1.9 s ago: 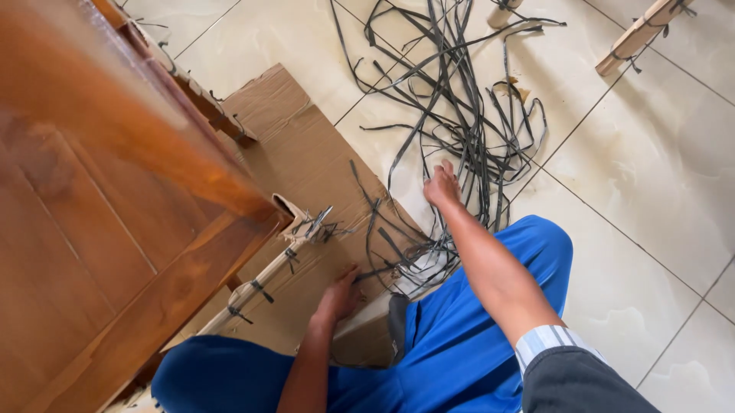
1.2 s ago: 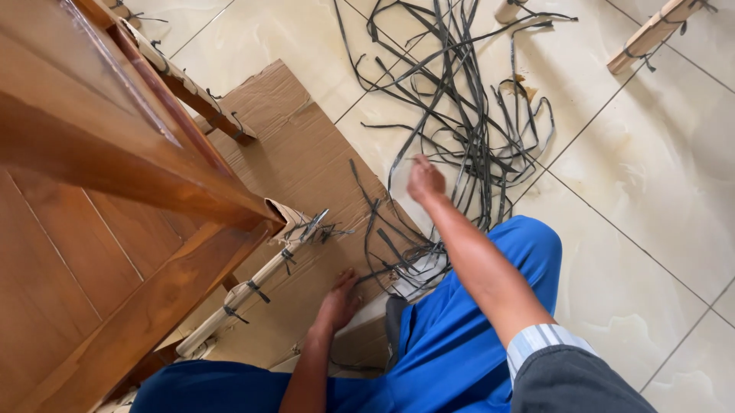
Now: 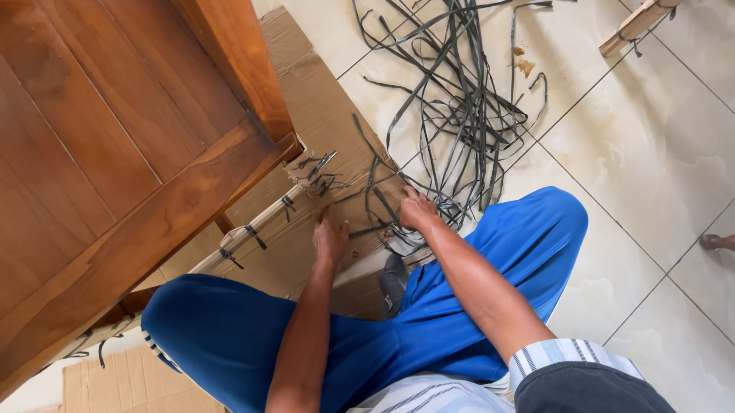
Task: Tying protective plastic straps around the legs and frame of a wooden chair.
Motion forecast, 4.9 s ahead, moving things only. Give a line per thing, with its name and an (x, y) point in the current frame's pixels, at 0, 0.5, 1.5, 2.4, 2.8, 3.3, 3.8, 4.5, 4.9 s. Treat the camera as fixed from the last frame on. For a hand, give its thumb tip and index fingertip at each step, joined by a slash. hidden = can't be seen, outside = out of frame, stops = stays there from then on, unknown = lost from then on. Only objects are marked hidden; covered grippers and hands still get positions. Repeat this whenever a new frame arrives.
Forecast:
short black plastic strap: (356, 193) (356, 193) (360, 225) (352, 218) (337, 226) (282, 279) (260, 284) (237, 280) (215, 271)
left hand: (345, 222)/(331, 204) (347, 223)/(336, 206) (355, 222)/(351, 209) (356, 214)/(358, 221) (338, 233)/(337, 227) (226, 269)/(221, 255) (241, 262)/(237, 262) (216, 262)/(215, 267) (209, 265)/(209, 264)
right hand: (403, 216)/(403, 205) (397, 223)/(383, 208) (386, 197)/(375, 192) (349, 208)/(350, 213) (330, 210)/(333, 215) (289, 278)/(287, 281) (243, 269)/(242, 273) (233, 282)/(242, 287) (217, 262)/(227, 267)

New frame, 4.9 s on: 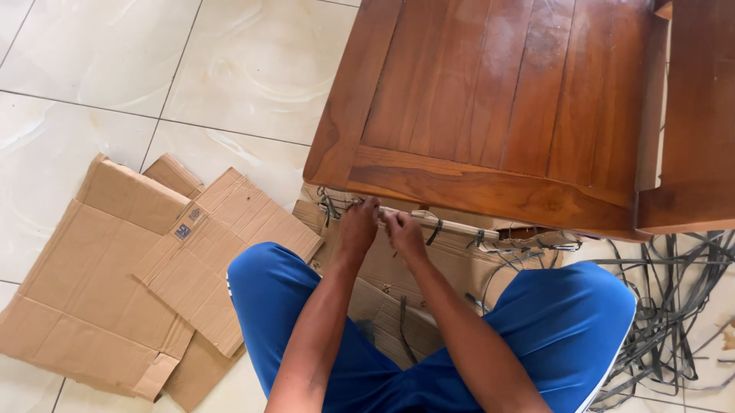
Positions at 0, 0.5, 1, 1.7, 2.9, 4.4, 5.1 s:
short black plastic strap: (382, 218) (390, 205) (386, 214) (394, 228) (377, 214) stops
left hand: (376, 207)/(376, 206) (382, 208)/(387, 206) (384, 211)/(385, 207) (388, 215)/(388, 212) (374, 214)/(367, 216) (374, 222)/(376, 222) (378, 213)/(380, 204)
right hand: (386, 213)/(384, 222) (388, 186)/(388, 195) (392, 217)/(392, 220) (388, 224)/(380, 226) (381, 229)/(380, 238) (385, 211)/(381, 214) (380, 219)/(376, 218)

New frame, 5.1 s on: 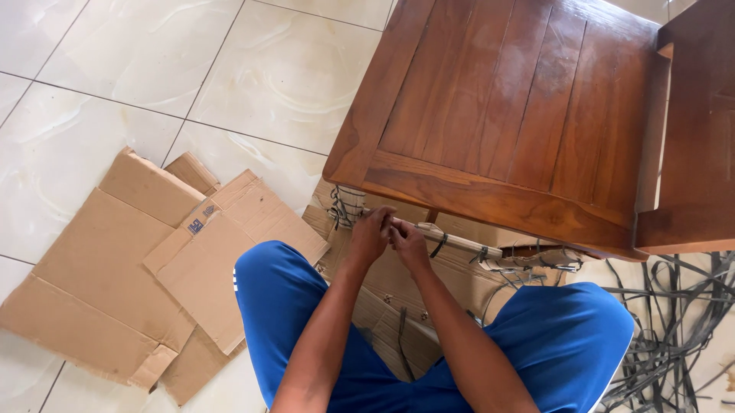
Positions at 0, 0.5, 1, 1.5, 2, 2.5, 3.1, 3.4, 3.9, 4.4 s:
left hand: (389, 219)/(392, 211) (381, 224)/(383, 220) (384, 223)/(384, 222) (385, 222)/(386, 221) (384, 220)/(385, 219) (389, 220)/(389, 217) (375, 214)/(373, 216) (373, 212)/(372, 212) (376, 213)/(375, 214) (379, 216)/(376, 215)
right hand: (389, 226)/(385, 225) (390, 224)/(388, 228) (392, 225)/(393, 225) (393, 224)/(399, 223) (390, 225)/(391, 220) (394, 224)/(388, 223) (387, 232)/(388, 230) (386, 242)/(386, 239) (385, 240)/(382, 235) (385, 228)/(383, 220)

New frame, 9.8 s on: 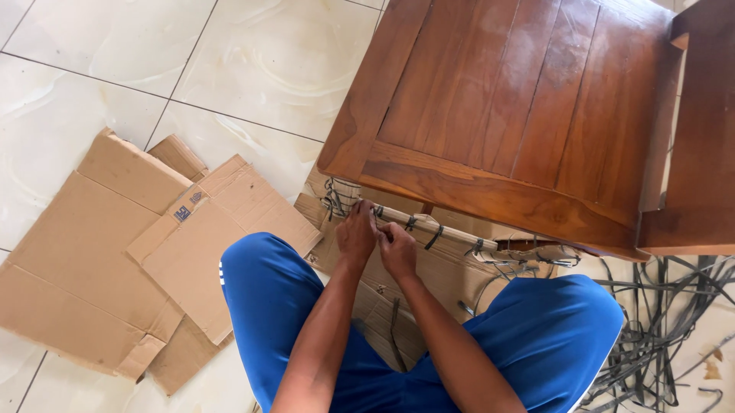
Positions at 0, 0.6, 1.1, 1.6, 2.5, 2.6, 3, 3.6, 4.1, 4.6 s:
brown wooden chair: (523, 89) (523, 89) (523, 89) (517, 94) (535, 70) (533, 77) (518, 85) (482, 86) (473, 93) (485, 86)
short black plastic strap: (378, 218) (374, 218) (420, 226) (480, 236) stops
large flat cardboard sheet: (442, 270) (442, 270) (442, 270) (442, 270) (470, 249) (479, 253) (528, 272) (530, 264) stops
tangle of long black plastic straps: (664, 327) (664, 327) (664, 327) (664, 327) (664, 327) (664, 327) (664, 327) (664, 327) (671, 328) (649, 330)
left hand: (370, 213)/(370, 207) (371, 219)/(366, 205) (395, 244)/(395, 245) (337, 128)/(332, 100) (383, 75)/(381, 46) (395, 94)/(391, 63) (445, 203)/(428, 163) (380, 272)/(362, 236) (437, 271)/(388, 242) (432, 267)/(398, 238)
right hand: (379, 231)/(381, 230) (381, 251)/(382, 247) (513, 257)/(526, 244) (547, 266)/(599, 257) (617, 184)/(647, 175) (635, 187)/(654, 169) (679, 216)/(684, 193) (532, 246)/(554, 233) (550, 273)/(571, 265) (542, 358)/(542, 359)

